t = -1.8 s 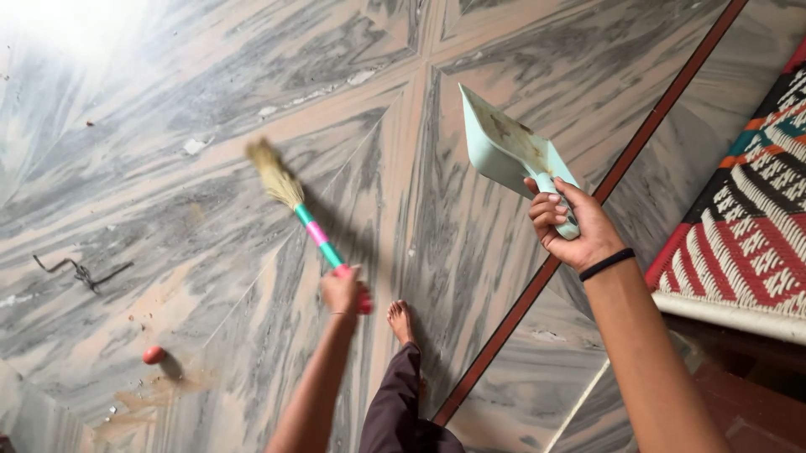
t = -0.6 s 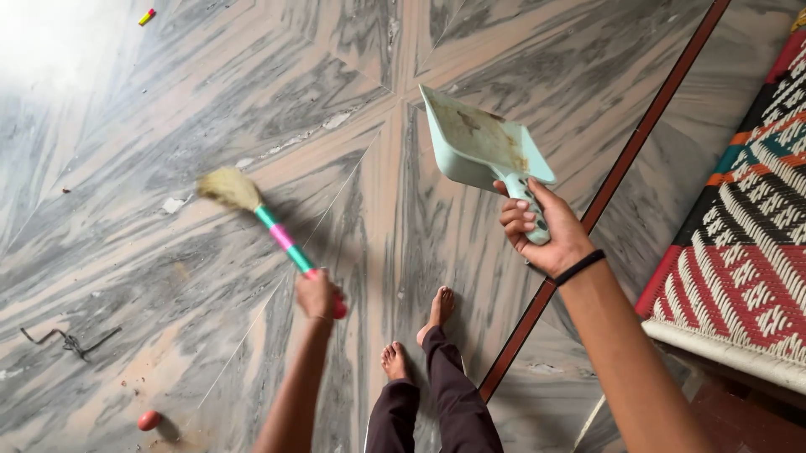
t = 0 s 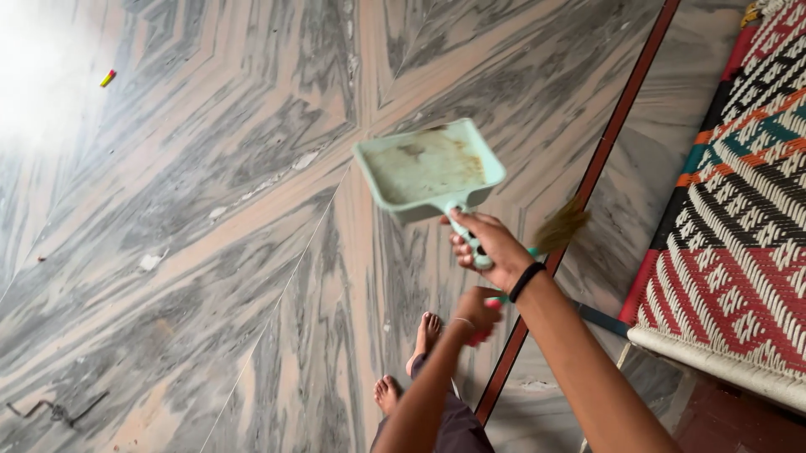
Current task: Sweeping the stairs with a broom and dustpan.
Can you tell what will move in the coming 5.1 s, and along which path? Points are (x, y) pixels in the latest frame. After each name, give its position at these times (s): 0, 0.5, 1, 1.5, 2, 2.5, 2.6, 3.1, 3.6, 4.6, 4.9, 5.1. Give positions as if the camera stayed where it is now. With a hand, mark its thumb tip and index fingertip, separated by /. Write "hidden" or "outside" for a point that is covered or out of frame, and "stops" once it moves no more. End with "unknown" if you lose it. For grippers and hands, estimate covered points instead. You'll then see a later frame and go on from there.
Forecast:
mint green plastic dustpan: (431, 170) (460, 119) (374, 115) (387, 97) (372, 86) (365, 75) (361, 71) (364, 58) (366, 30) outside outside outside
grass broom with teal and pink handle: (531, 254) (360, 159) (436, 48) (461, 104) (590, 209) (447, 189) (404, 172) (493, 119) (542, 176) (615, 97) (576, 131) (498, 75)
left hand: (497, 316)/(502, 294) (416, 214)/(420, 230) (452, 195)/(451, 211) (433, 196)/(428, 212) (404, 157)/(405, 172) (386, 142)/(399, 156) (381, 138)/(393, 151) (385, 117)/(393, 134) (387, 87)/(398, 106) (442, 35)/(450, 57) (441, 25)/(448, 45) (440, 3)/(448, 23)
right hand: (455, 212)/(444, 224) (488, 174)/(469, 177) (467, 203)/(465, 192) (428, 183)/(414, 189) (532, 236)/(536, 239) (437, 254)/(435, 257) (403, 240)/(403, 244) (479, 223)/(477, 228) (515, 222)/(512, 228) (561, 159)/(565, 163) (547, 174)/(548, 178) (487, 140)/(486, 143)

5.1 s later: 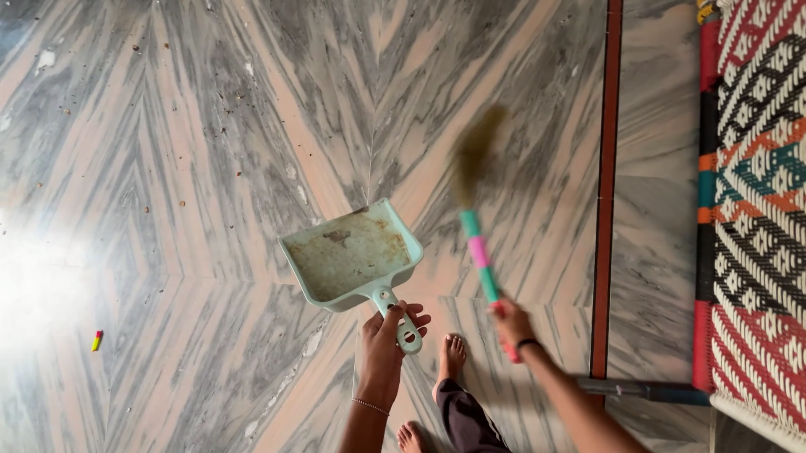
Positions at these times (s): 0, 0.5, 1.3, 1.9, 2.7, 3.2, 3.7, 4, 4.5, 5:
mint green plastic dustpan: (353, 258) (346, 234) (322, 158) (295, 100) (301, 32) outside outside outside outside outside
grass broom with teal and pink handle: (472, 229) (401, 242) (460, 152) (377, 120) (424, 63) (379, 3) outside outside outside outside
left hand: (398, 303)/(413, 310) (392, 278)/(410, 284) (367, 199)/(386, 208) (343, 139)/(359, 153) (347, 67)/(364, 80) (374, 9)/(387, 24) outside outside outside outside
right hand: (490, 310)/(490, 308) (451, 300)/(452, 271) (479, 225)/(479, 223) (447, 209)/(448, 203) (448, 128)/(450, 130) (453, 87)/(451, 59) (597, 31)/(597, 40) (505, 52)/(505, 55) (459, 17)/(451, 4) outside

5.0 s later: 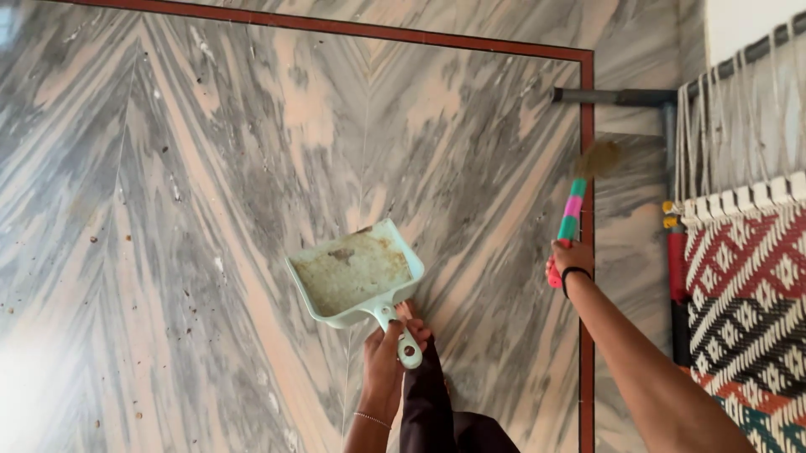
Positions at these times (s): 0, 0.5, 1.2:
mint green plastic dustpan: (355, 276) (296, 220) (303, 140)
grass broom with teal and pink handle: (576, 195) (355, 168) (519, 64)
left hand: (396, 314)/(413, 316) (346, 254)/(367, 258) (349, 172)/(364, 180)
right hand: (553, 237)/(554, 245) (390, 224)/(393, 226) (507, 108)/(512, 113)

